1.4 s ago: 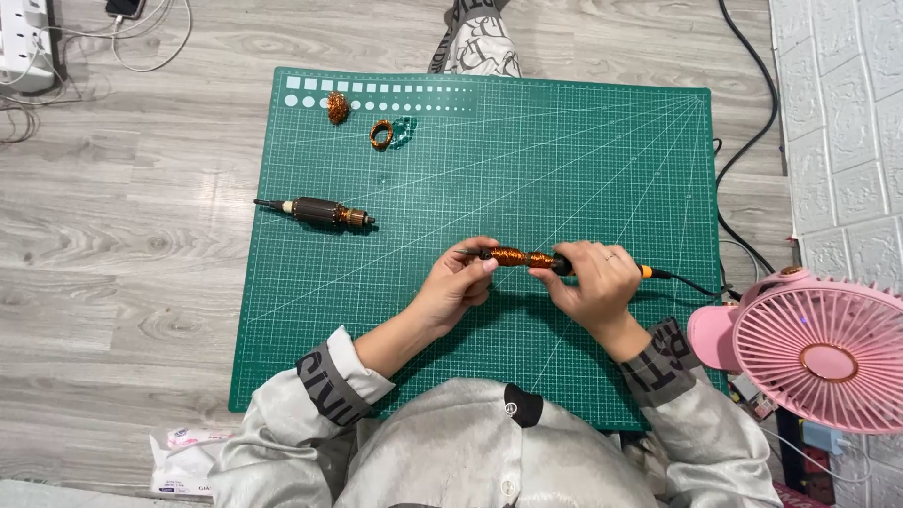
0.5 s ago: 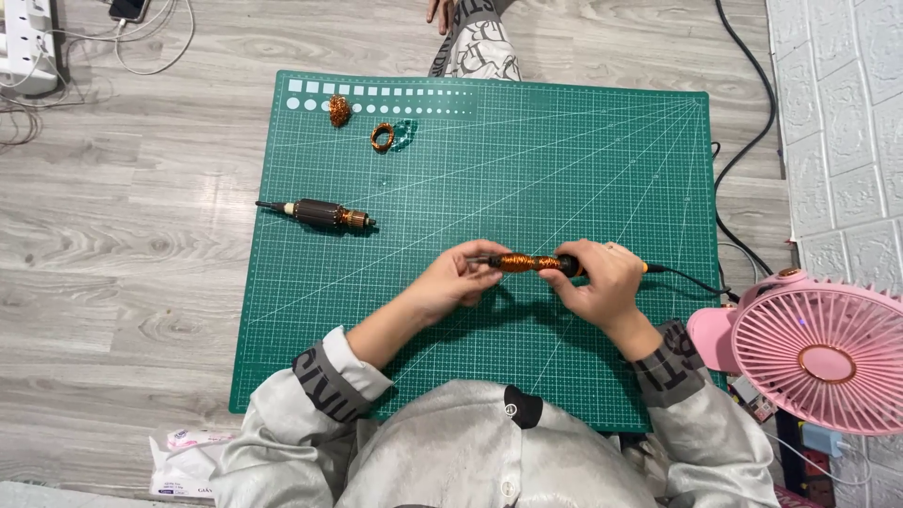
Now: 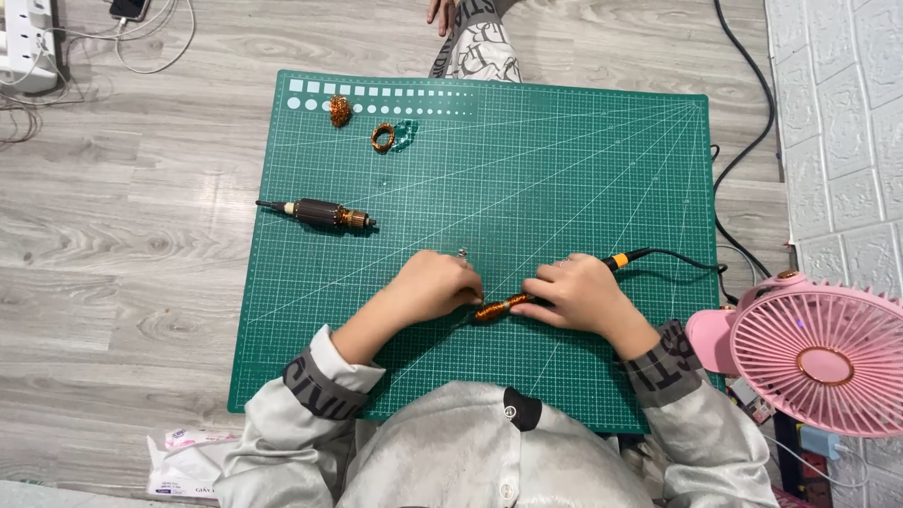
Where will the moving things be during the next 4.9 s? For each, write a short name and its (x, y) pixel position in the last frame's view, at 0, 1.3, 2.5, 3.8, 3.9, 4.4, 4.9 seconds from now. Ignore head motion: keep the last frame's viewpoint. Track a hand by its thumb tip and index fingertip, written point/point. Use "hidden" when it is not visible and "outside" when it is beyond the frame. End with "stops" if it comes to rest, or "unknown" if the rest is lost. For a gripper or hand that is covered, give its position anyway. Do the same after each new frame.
soldering iron wrapped in copper wire: (525, 298) (551, 249) (526, 283) (559, 259) (561, 261) (609, 233) (624, 232)
left hand: (474, 299)/(473, 293) (493, 250)/(498, 238) (489, 275)/(484, 274) (500, 266)/(500, 268) (501, 262)/(492, 274) (503, 283)/(496, 257) (476, 234)/(450, 259)
right hand: (514, 305)/(533, 288) (531, 256)/(556, 240) (514, 291)/(530, 276) (539, 268)/(558, 251) (541, 270)/(558, 250) (598, 236)/(600, 233) (619, 232)/(616, 231)

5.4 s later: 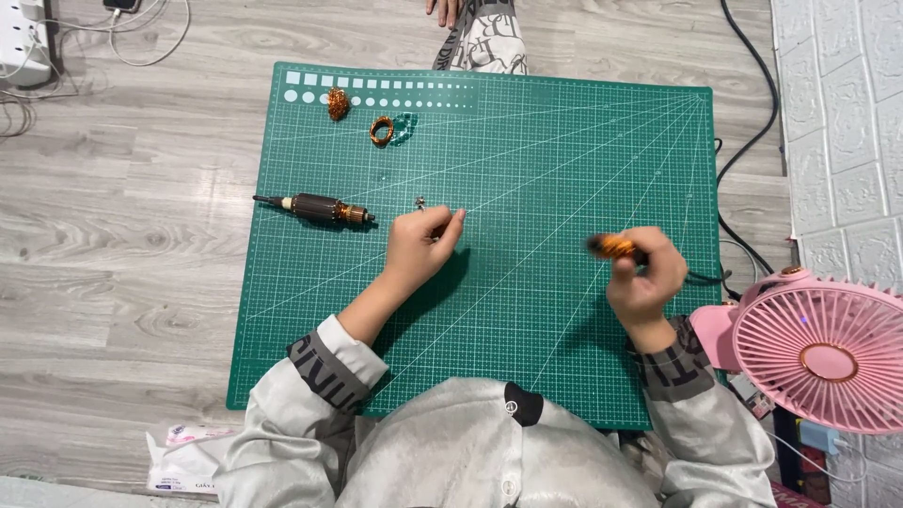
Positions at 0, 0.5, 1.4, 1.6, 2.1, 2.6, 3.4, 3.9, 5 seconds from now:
soldering iron wrapped in copper wire: (631, 250) (534, 306) (572, 231) (588, 221) (612, 242) (603, 251) (563, 243) (580, 229) (573, 226)
left hand: (462, 210)/(440, 244) (451, 201)/(433, 227) (495, 288)/(467, 310) (494, 291)/(468, 309) (485, 252)/(460, 278) (476, 236)/(466, 261) (485, 254)/(510, 282) (488, 260)/(509, 280) (477, 234)/(485, 276)
right hand: (621, 268)/(616, 242) (522, 319)/(534, 297) (561, 235)/(588, 237) (576, 222)/(595, 229) (604, 245)/(603, 240) (588, 258)/(594, 245) (544, 249)/(569, 236) (564, 231)/(586, 227) (553, 229)/(577, 221)

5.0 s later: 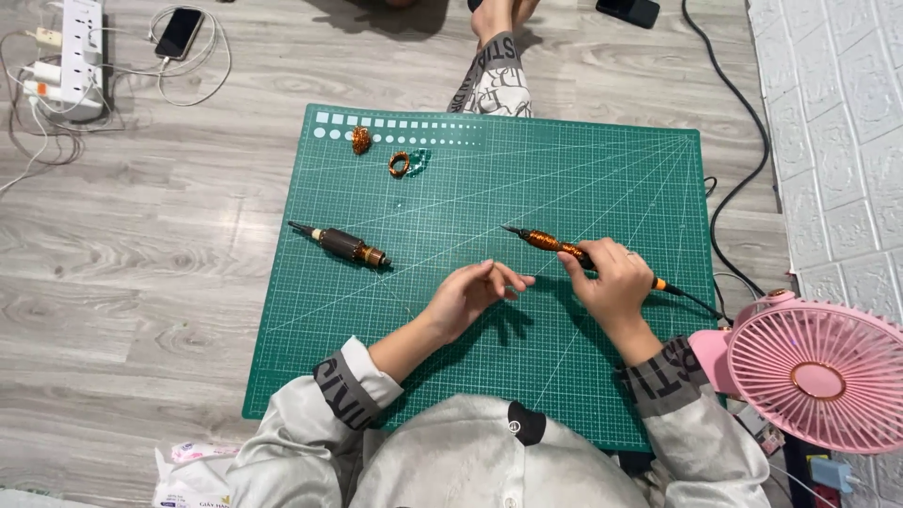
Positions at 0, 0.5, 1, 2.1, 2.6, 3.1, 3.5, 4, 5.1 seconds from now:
soldering iron wrapped in copper wire: (576, 253) (556, 266) (551, 266) (558, 271) (568, 262) (568, 256) (546, 269) (513, 309) (528, 304)
left hand: (488, 258)/(495, 295) (502, 271)/(504, 257) (498, 259)/(512, 285) (482, 264)/(464, 279) (481, 259)/(466, 289) (497, 280)/(475, 306) (485, 266)/(475, 300) (465, 248)/(458, 279) (513, 308)/(496, 308)
right hand: (558, 254)/(580, 249) (543, 273)/(564, 260) (539, 272)/(558, 260) (545, 274)/(566, 264) (553, 265)/(573, 259) (550, 259)/(573, 252) (534, 274)/(554, 262) (506, 311)/(521, 297) (510, 313)/(531, 301)

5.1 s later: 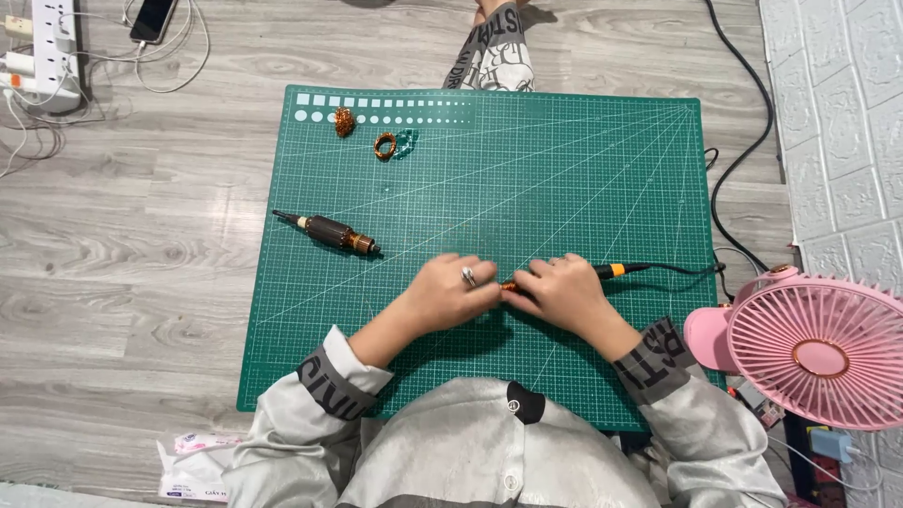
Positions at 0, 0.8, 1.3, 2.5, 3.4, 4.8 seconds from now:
soldering iron wrapped in copper wire: (522, 285) (553, 249) (509, 321) (538, 264) (506, 300) (553, 250)
left hand: (506, 290)/(488, 290) (512, 298)/(497, 312) (485, 310)/(475, 313) (496, 278)/(500, 287) (479, 299)/(469, 290) (495, 269)/(499, 275)
right hand: (505, 294)/(526, 281) (535, 258)/(554, 246) (500, 333)/(516, 311) (517, 273)/(533, 256) (497, 308)/(512, 290) (531, 254)/(550, 244)

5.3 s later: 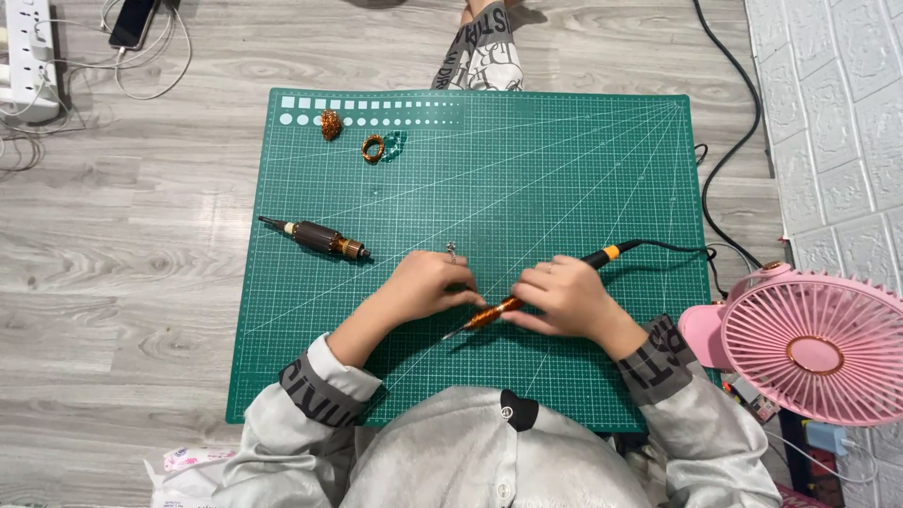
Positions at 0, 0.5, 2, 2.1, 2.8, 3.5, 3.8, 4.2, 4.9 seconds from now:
soldering iron wrapped in copper wire: (511, 303) (517, 277) (524, 263) (531, 259) (537, 276) (522, 259) (534, 253) (531, 275) (532, 282)
left hand: (480, 301)/(469, 291) (487, 277)/(477, 275) (488, 286)/(490, 269) (483, 275)/(481, 259) (477, 283)/(479, 286) (480, 267)/(485, 258) (483, 265)/(486, 252) (481, 284)/(484, 276) (488, 282)/(474, 278)
right hand: (499, 315)/(517, 293) (494, 286)/(507, 260) (505, 269)/(524, 255) (511, 263)/(532, 253) (509, 291)/(527, 270) (508, 263)/(521, 245) (513, 258)/(526, 240) (498, 301)/(521, 267) (493, 302)/(532, 279)

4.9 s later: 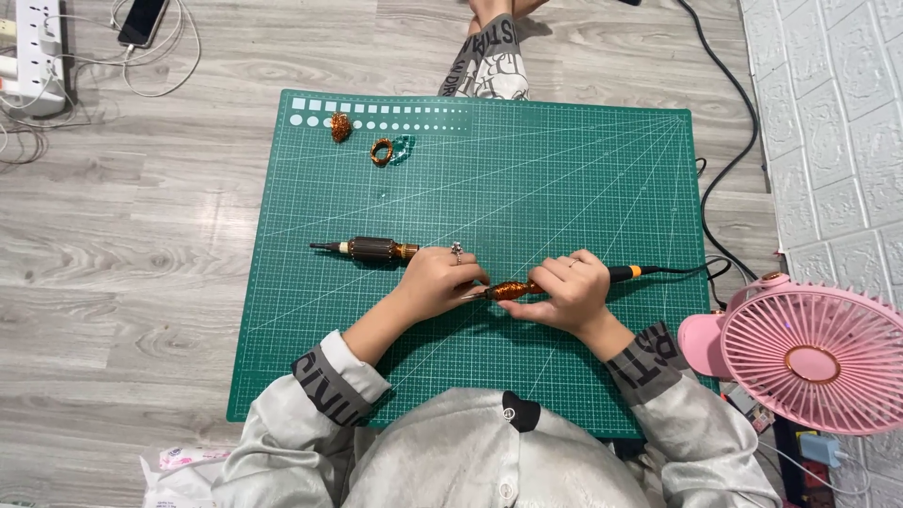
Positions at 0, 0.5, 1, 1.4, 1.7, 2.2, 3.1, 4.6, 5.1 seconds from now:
soldering iron wrapped in copper wire: (536, 286) (553, 275) (564, 276) (583, 267) (575, 273) (599, 277) (624, 267) (631, 266) (645, 254)
dark motor armature with copper end: (371, 250) (382, 246) (394, 229) (396, 255) (405, 236) (412, 236) (384, 222) (328, 174) (348, 221)
left hand: (493, 285)/(478, 280) (398, 274)/(407, 238) (413, 237)/(408, 213) (399, 277)/(412, 254) (418, 251)/(406, 230) (405, 251)/(418, 227) (373, 234)/(386, 214) (350, 179)/(328, 153) (357, 241)/(365, 214)
right hand: (497, 305)/(536, 284) (508, 288)/(547, 274) (519, 293)/(552, 275) (539, 280)/(570, 265) (531, 288)/(567, 271) (555, 295)/(582, 274) (592, 287)/(605, 262) (595, 280)/(616, 259) (610, 260)/(630, 248)

